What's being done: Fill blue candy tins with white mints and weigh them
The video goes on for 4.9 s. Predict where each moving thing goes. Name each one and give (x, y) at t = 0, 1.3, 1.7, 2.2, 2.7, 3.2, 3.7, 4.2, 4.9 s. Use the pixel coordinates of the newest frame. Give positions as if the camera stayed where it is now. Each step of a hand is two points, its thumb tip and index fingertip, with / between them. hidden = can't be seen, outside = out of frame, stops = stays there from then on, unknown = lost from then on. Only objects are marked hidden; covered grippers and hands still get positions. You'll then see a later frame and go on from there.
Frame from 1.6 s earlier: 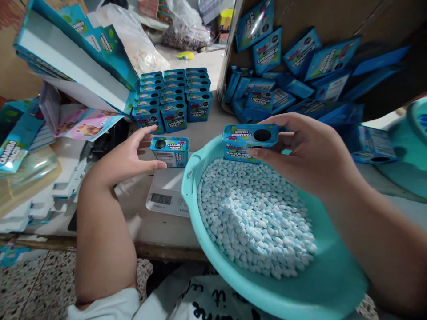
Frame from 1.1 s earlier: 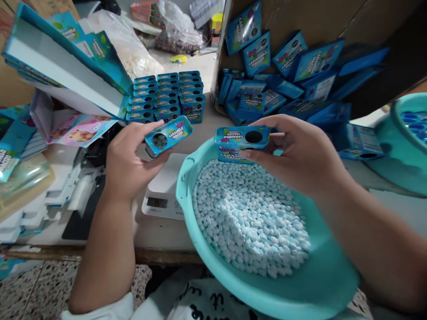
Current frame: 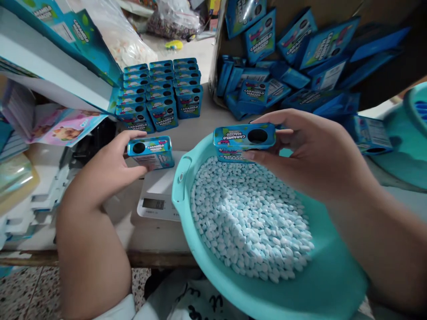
blue candy tin: (151, 151) (154, 148) (182, 119) (186, 121) (193, 121) (195, 114) (188, 107) stops
blue candy tin: (244, 142) (240, 143) (256, 131) (257, 138) (253, 145) (251, 144) (254, 142) (143, 143) (161, 159)
left hand: (150, 165)/(147, 136) (151, 156)/(150, 134) (185, 117)/(175, 99) (177, 121)/(188, 109) (192, 121)/(195, 112) (192, 117)/(198, 102) (182, 105)/(176, 74) (99, 115)/(126, 129) (135, 138)/(154, 152)
right hand: (244, 155)/(246, 131) (241, 154)/(244, 133) (257, 143)/(262, 125) (256, 151)/(257, 128) (258, 156)/(253, 138) (254, 158)/(251, 140) (255, 154)/(256, 137) (158, 151)/(154, 125) (183, 150)/(180, 131)

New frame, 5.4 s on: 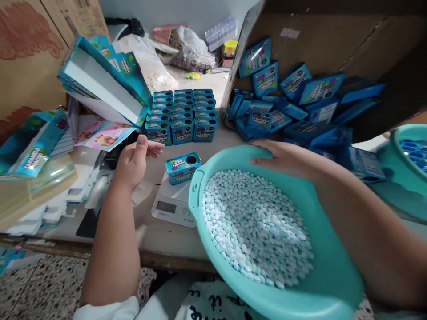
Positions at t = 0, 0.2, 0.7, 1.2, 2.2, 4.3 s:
left hand: (142, 130)/(162, 150) (147, 133)/(166, 152) (156, 141)/(171, 152) (160, 140)/(168, 153) (155, 137)/(164, 152) (155, 142)/(150, 157)
right hand: (249, 155)/(247, 143) (246, 156)/(247, 144) (242, 155)/(237, 147) (225, 204)/(219, 201) (197, 160)/(193, 155) unknown

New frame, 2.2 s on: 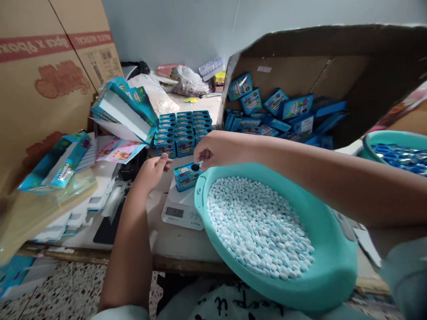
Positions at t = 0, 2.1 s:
left hand: (168, 151)/(171, 164) (165, 155)/(159, 169)

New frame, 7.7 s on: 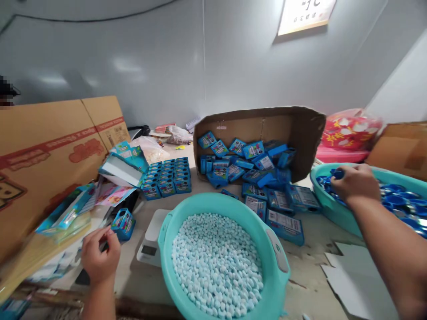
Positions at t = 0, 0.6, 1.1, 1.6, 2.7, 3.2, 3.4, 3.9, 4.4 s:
handful of blue tin lids: (338, 174) (125, 267) (124, 199) (37, 228) (175, 203) (153, 199) (155, 202) (141, 210) (134, 208)
left hand: (112, 231)/(107, 230) (79, 302)/(131, 253) unknown
right hand: (330, 174)/(335, 172) (130, 264)/(120, 280) (121, 203)/(112, 199) unknown

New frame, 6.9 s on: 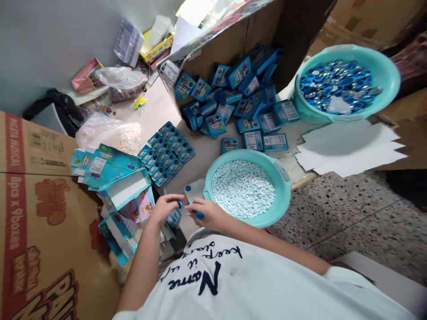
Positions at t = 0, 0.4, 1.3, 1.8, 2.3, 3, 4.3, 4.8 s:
handful of blue tin lids: (199, 214) (212, 198) (207, 207) (201, 202) (200, 217) (205, 208) stops
blue tin lid: (179, 204) (144, 155) stops
blue tin lid: hidden hidden hidden hidden (183, 215) (151, 158) stops
blue tin lid: hidden hidden hidden hidden hidden hidden (196, 208) (160, 177)
left hand: (183, 204)/(180, 197) (151, 152)/(148, 152) unknown
right hand: (190, 213)/(184, 210) (202, 195)/(199, 191) (199, 203)/(196, 202) (192, 203)/(189, 200) (186, 219)/(187, 214) (194, 209)/(196, 206) (198, 214)/(193, 213) (192, 212)/(197, 214)

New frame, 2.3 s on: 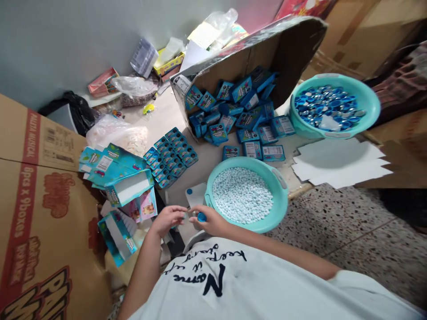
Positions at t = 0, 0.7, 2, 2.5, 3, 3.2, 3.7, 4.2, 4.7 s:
handful of blue tin lids: (201, 217) (206, 209) (202, 209) (204, 209) (207, 207) (206, 209) (203, 205) (198, 215) (205, 214)
blue tin lid: (185, 215) (156, 159) stops
blue tin lid: hidden hidden (197, 209) (164, 177) (157, 162) stops
left hand: (187, 212)/(185, 209) (163, 158)/(159, 155) (206, 211)/(207, 207) (168, 175)/(166, 175) (159, 158)/(155, 156) (159, 156)/(155, 156) (195, 188)/(189, 190) (200, 214)/(195, 218) (166, 172)/(166, 174)
right hand: (188, 219)/(188, 214) (196, 209)/(197, 207) (199, 215)/(194, 214) (193, 212)/(198, 215) (196, 210)/(201, 212) (196, 214)/(201, 216) (198, 211)/(200, 212) (194, 222)/(196, 223) (198, 219)/(200, 220)

